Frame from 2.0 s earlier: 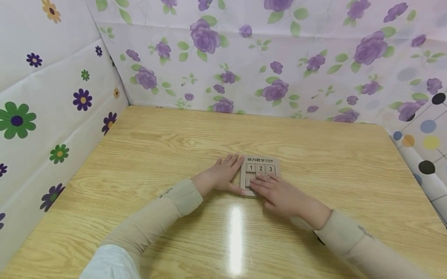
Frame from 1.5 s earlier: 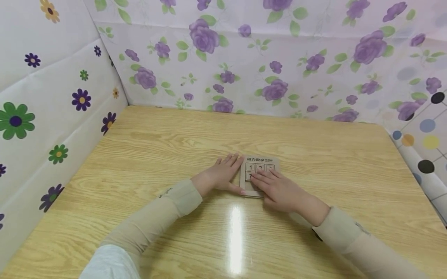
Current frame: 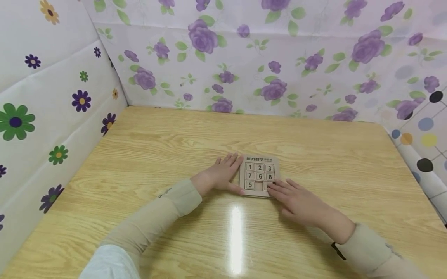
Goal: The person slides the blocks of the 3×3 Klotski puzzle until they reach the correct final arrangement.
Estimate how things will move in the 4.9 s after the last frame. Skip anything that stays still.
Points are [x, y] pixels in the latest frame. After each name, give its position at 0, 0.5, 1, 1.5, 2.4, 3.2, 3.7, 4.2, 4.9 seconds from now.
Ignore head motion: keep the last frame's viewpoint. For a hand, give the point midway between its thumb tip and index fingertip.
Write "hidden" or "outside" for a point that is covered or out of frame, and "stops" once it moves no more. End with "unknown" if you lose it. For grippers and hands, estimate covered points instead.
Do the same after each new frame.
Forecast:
wooden number 7 tile: [250, 176] [250, 176] [250, 176] [250, 176] [250, 176] [259, 176] stops
wooden number 5 tile: [250, 184] [250, 184] [250, 184] [250, 184] [250, 184] [250, 184] [250, 185] [249, 175] [250, 175]
wooden number 4 tile: [268, 186] [260, 185] [260, 185] [260, 185] [260, 185] [260, 185] hidden hidden [257, 185]
wooden number 8 tile: [270, 177] [270, 176] [270, 184] [270, 185] [270, 188] hidden hidden hidden hidden
wooden number 6 tile: [260, 176] [260, 176] [260, 176] [260, 176] [268, 176] hidden hidden hidden [270, 176]
right hand: [270, 195] [265, 189] [271, 192] [265, 188] [263, 183] [261, 184] [254, 194] [252, 182] [260, 193]

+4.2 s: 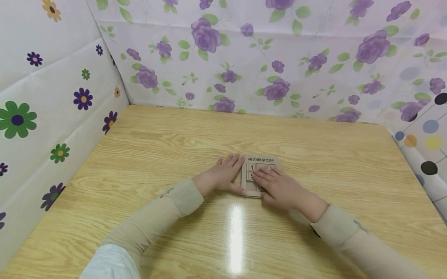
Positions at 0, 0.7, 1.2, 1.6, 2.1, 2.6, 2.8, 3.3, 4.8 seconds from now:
wooden number 7 tile: [262, 176] [262, 176] [262, 176] [262, 180] [262, 183] [262, 186] [262, 186] hidden [252, 185]
wooden number 5 tile: [251, 176] [252, 176] [252, 176] [252, 176] [252, 176] [257, 176] [262, 176] stops
wooden number 4 tile: hidden [259, 186] [252, 185] [252, 185] [252, 185] [252, 185] [252, 185] [252, 185] [251, 175]
right hand: [254, 183] [262, 194] [257, 188] [261, 190] [257, 190] [258, 184] [263, 185] [254, 195] [253, 196]

